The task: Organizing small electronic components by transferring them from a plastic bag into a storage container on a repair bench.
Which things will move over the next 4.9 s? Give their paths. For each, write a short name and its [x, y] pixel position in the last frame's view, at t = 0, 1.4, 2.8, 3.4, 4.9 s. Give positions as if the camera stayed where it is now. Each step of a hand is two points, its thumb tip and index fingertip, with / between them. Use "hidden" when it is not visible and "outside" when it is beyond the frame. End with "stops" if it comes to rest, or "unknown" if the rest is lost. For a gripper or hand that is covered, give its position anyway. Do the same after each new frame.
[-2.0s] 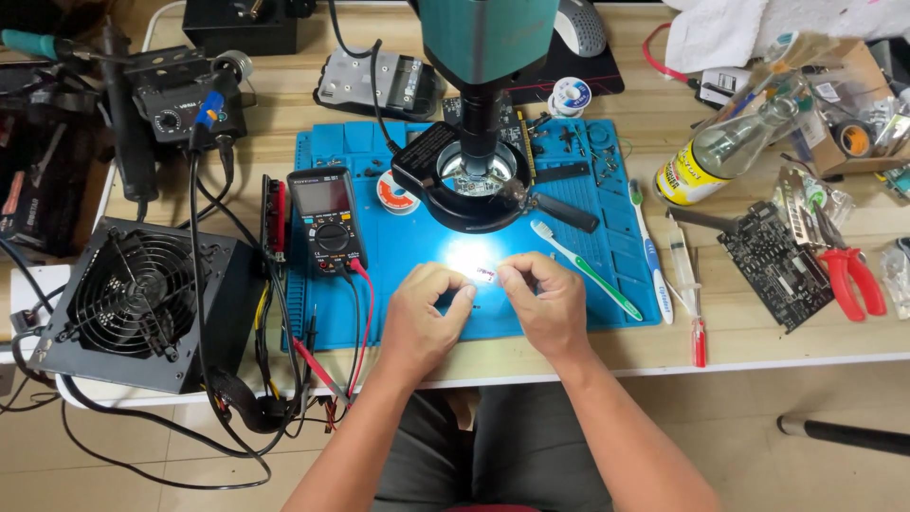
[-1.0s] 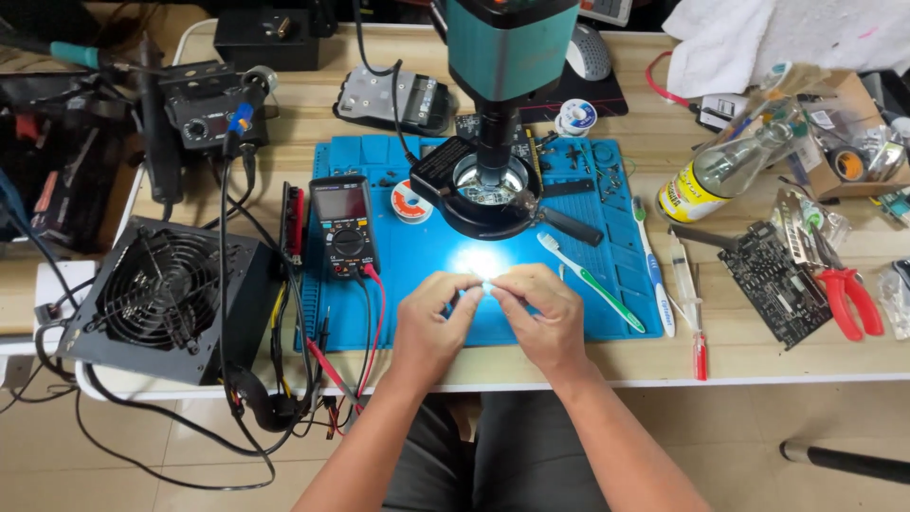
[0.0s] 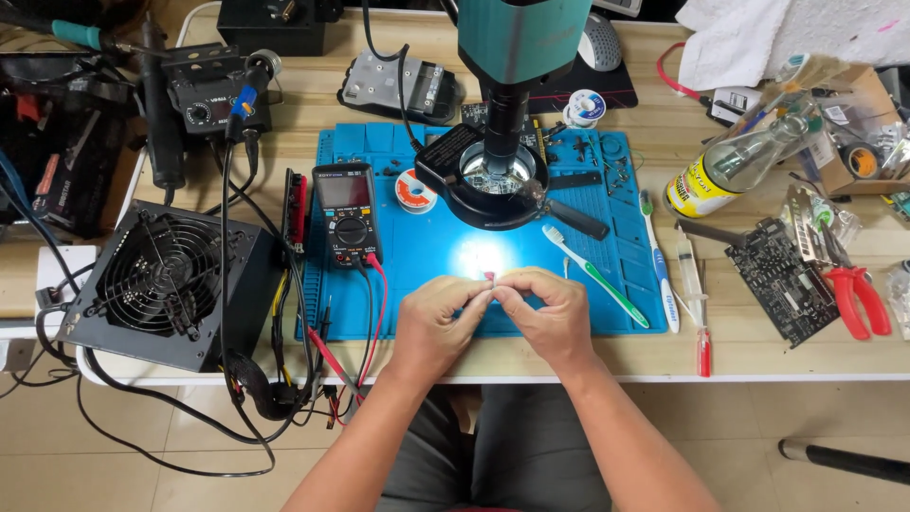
left hand: [490, 290]/[498, 288] [480, 299]/[472, 308] [458, 266]/[455, 241] [465, 280]/[459, 241] [474, 262]/[467, 251]
right hand: [492, 288]/[492, 287] [501, 291]/[487, 295] [517, 281]/[506, 278] [513, 284]/[501, 279] [499, 278]/[506, 277]

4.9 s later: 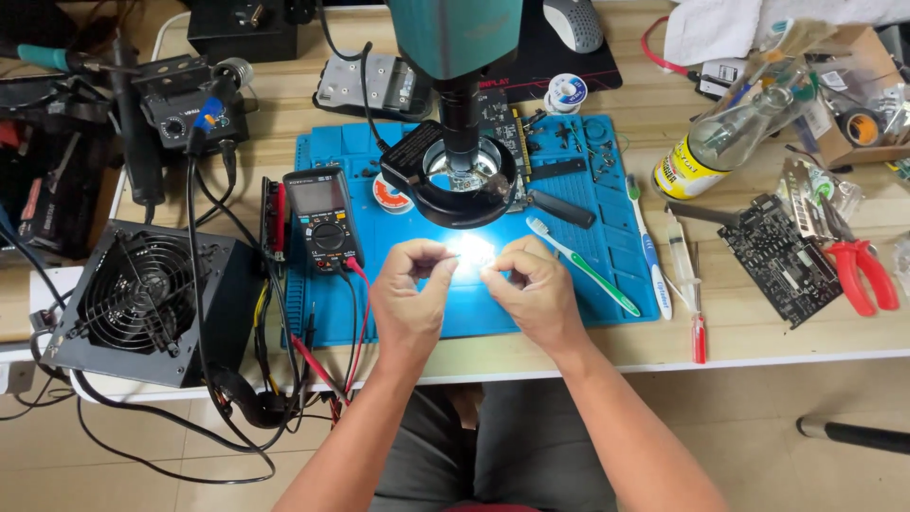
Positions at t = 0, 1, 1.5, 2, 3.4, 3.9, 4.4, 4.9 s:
left hand: [454, 260]/[445, 250] [440, 267]/[423, 244] [451, 259]/[445, 250] [442, 252]/[431, 253] [430, 258]/[425, 252] [422, 262]/[417, 256] [427, 271]/[424, 243] [429, 254]/[428, 242]
right hand: [483, 274]/[490, 273] [485, 259]/[488, 231] [496, 261]/[495, 227] [489, 262]/[492, 232] [474, 266]/[481, 256] [479, 270]/[483, 261] [481, 269]/[484, 274] [480, 259]/[487, 258]

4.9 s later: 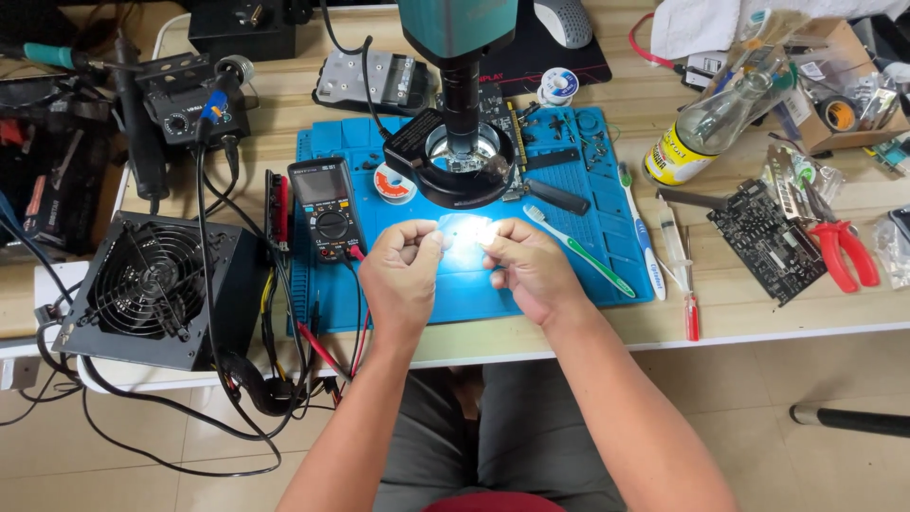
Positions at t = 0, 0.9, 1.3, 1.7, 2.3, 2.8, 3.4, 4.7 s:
small clear plastic bag with pink label: [464, 238] [467, 235] [471, 231] [457, 228] [453, 227] [441, 225] [451, 229] [450, 232]
left hand: [434, 237]/[433, 225] [447, 240]/[452, 232] [455, 246]/[462, 241] [436, 238]/[442, 234] [422, 234]/[420, 223] [411, 234]/[410, 226] [418, 237]/[417, 229] [416, 239]/[414, 232]
right hand: [483, 243]/[490, 241] [482, 244]/[487, 242] [506, 236]/[498, 234] [523, 247]/[513, 238] [508, 245]/[499, 238] [542, 226]/[532, 217] [534, 254]/[532, 248] [463, 256]/[489, 212]

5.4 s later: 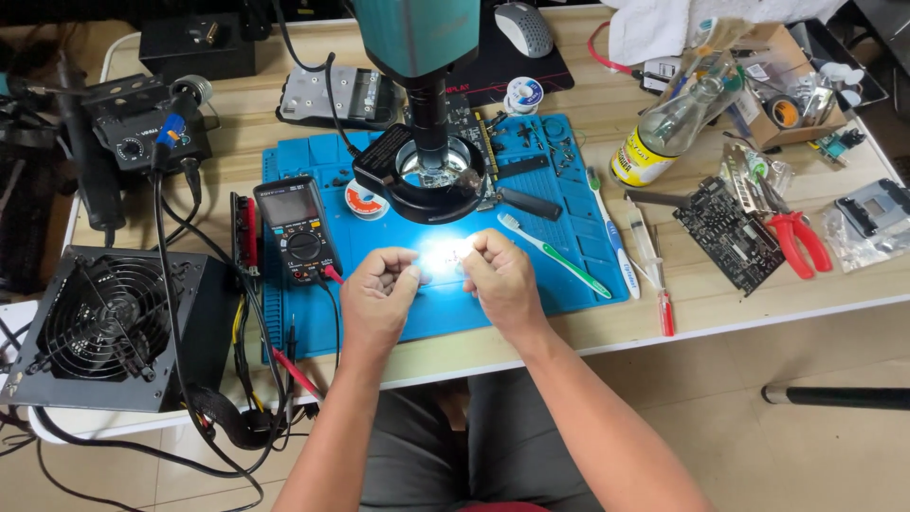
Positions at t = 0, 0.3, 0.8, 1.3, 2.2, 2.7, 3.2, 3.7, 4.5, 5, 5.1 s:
small clear plastic bag with pink label: [444, 257] [447, 259] [432, 253] [439, 251] [423, 246] [414, 243] [412, 259] [438, 284] [541, 303] [549, 304] [564, 295]
translucent plastic compartment box: hidden hidden hidden outside outside outside [710, 299] [486, 338] stops
right hand: [465, 258]/[463, 266] [470, 254]/[467, 264] [605, 371]/[594, 364] [569, 445]/[559, 439] outside [797, 149]/[787, 164] unknown

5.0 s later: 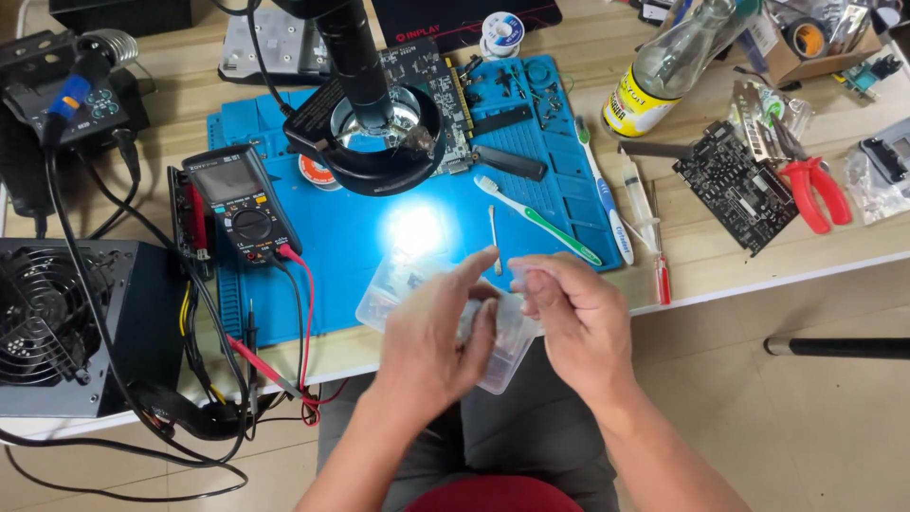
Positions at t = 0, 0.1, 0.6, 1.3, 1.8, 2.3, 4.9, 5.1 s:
small clear plastic bag with pink label: [523, 283] [541, 272] [527, 300] hidden hidden hidden hidden hidden
translucent plastic compartment box: [448, 321] [451, 322] [462, 316] [461, 330] [450, 323] [467, 329] hidden hidden
left hand: [495, 307]/[500, 250] [488, 305]/[497, 255] [453, 349]/[464, 345] [468, 313]/[479, 279] [473, 296]/[476, 266] [465, 302]/[449, 246] [498, 393]/[501, 401] [472, 375]/[470, 352]
right hand: [535, 272]/[513, 271] [547, 274]/[531, 265] [537, 307]/[530, 300] [504, 332]/[509, 335] [521, 354]/[540, 345] [503, 372]/[528, 330] unknown

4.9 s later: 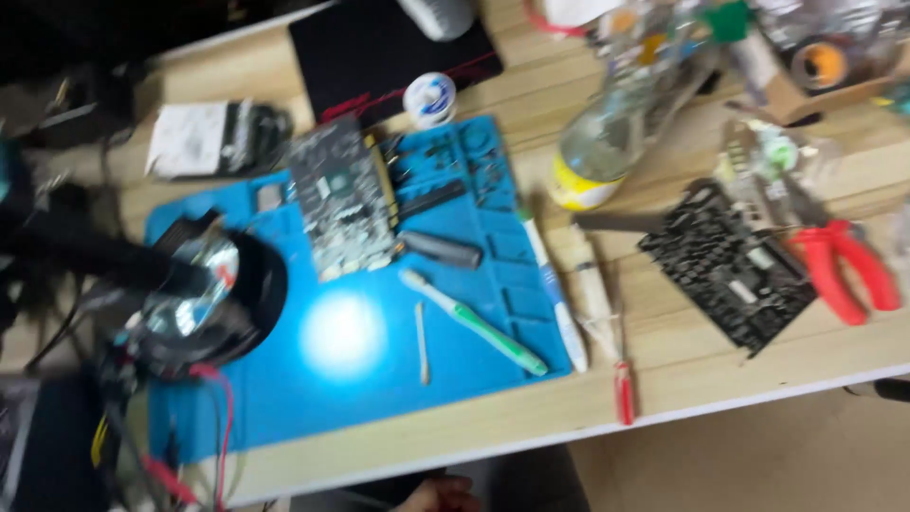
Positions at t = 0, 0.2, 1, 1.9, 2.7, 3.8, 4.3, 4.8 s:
left hand: [457, 491]/[463, 497] outside/[387, 479] [316, 361]/[307, 371] [311, 332]/[316, 331] [326, 328]/[320, 322] [328, 325]/[324, 327] [324, 326]/[322, 331] [319, 332]/[320, 338]

